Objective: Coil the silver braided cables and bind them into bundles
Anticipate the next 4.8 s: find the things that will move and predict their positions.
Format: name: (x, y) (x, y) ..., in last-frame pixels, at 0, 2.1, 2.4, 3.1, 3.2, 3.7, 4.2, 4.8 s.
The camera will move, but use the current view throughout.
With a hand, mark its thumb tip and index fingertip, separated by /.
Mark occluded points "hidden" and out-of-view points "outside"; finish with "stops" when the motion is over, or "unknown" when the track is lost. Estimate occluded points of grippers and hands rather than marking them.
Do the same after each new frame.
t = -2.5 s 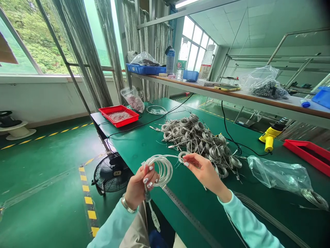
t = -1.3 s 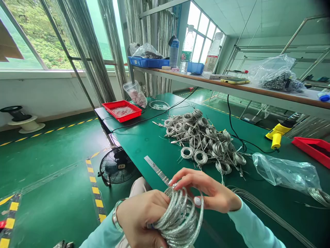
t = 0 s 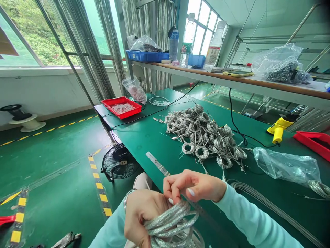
silver braided cable coil: (173, 227) (170, 194) (170, 192) (162, 163) (162, 163) (162, 162) (164, 158) (176, 171)
right hand: (186, 201)/(181, 211) (191, 204)/(182, 200) (186, 192)/(192, 194) (223, 175)/(199, 162) (212, 176)/(201, 164) (198, 170)/(189, 163) (179, 175)/(175, 177) (173, 161)/(174, 159)

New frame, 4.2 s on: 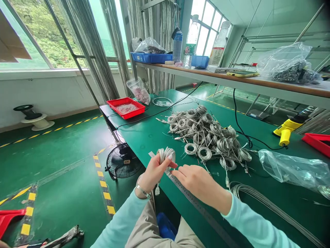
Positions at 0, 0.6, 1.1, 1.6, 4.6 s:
silver braided cable coil: (167, 157) (179, 171) (179, 172) (177, 169) (173, 149)
left hand: (173, 156)/(172, 162) (176, 159)/(177, 170) (178, 170)/(174, 170) (178, 164)/(175, 161) (168, 144)/(176, 137)
right hand: (182, 175)/(177, 176) (176, 160)/(177, 159) (180, 168)/(172, 163) (181, 165)/(178, 166) (185, 163)/(171, 162)

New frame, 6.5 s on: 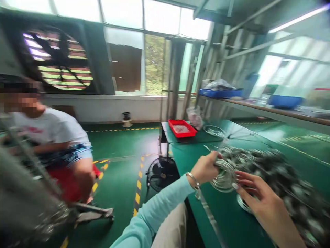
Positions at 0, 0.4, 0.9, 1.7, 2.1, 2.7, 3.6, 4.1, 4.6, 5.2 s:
silver braided cable coil: (223, 175) (266, 201) (259, 193) (247, 184) (249, 184) (247, 179) hidden hidden (214, 180) (231, 173)
left hand: (218, 169)/(225, 163) (258, 189)/(271, 190) (248, 185)/(263, 183) (241, 178)/(251, 173) (243, 176)/(251, 174) (247, 172)/(251, 169) unknown
right hand: (247, 192)/(244, 183) (288, 208)/(283, 204) (266, 203)/(263, 204) (267, 176)/(265, 184) (270, 180)/(260, 171) (264, 178)/(257, 173) unknown

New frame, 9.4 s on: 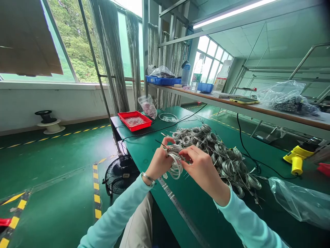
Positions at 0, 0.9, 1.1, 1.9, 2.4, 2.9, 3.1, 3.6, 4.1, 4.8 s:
silver braided cable coil: (175, 162) (175, 161) (176, 162) (172, 159) (173, 165) (176, 162) (178, 163) (180, 165) (179, 168) (163, 154)
left hand: (175, 156)/(174, 145) (178, 158)/(169, 147) (177, 160)/(172, 148) (175, 150)/(171, 141) (176, 159)/(174, 145) (175, 156)/(174, 144) (177, 159)/(176, 148) (185, 161)/(181, 165) (183, 165)/(178, 168) (163, 148)/(160, 152)
right hand: (181, 159)/(179, 156) (186, 158)/(178, 155) (183, 159)/(179, 157) (191, 148)/(186, 146) (173, 171)/(175, 151) (181, 164)/(176, 154) (179, 166)/(177, 164) (183, 163)/(182, 167) (182, 165)/(181, 169) (182, 177)/(178, 179)

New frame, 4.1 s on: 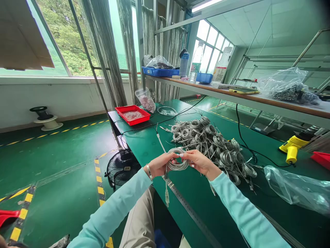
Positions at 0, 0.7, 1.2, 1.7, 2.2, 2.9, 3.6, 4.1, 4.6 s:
silver braided cable coil: (177, 159) (161, 146) (157, 163) (134, 200) (127, 205) (148, 176) (155, 170) (156, 172) (156, 174)
thin twist tie: hidden hidden hidden hidden (182, 167) (165, 183) (163, 161) (161, 159) (159, 165)
left hand: (181, 156)/(176, 159) (161, 140)/(158, 144) (158, 159)/(151, 164) (134, 196)/(126, 204) (127, 199)/(118, 211) (146, 173)/(146, 178) (152, 168)/(156, 168) (153, 169)/(157, 169) (153, 171)/(159, 168)
right hand: (180, 156)/(179, 160) (180, 167)/(176, 169) (182, 184)/(179, 187) (189, 175)/(186, 170) (185, 172)/(184, 172) (176, 186)/(175, 187) (167, 160)/(165, 160) (163, 157)/(163, 158) (160, 162)/(160, 164)

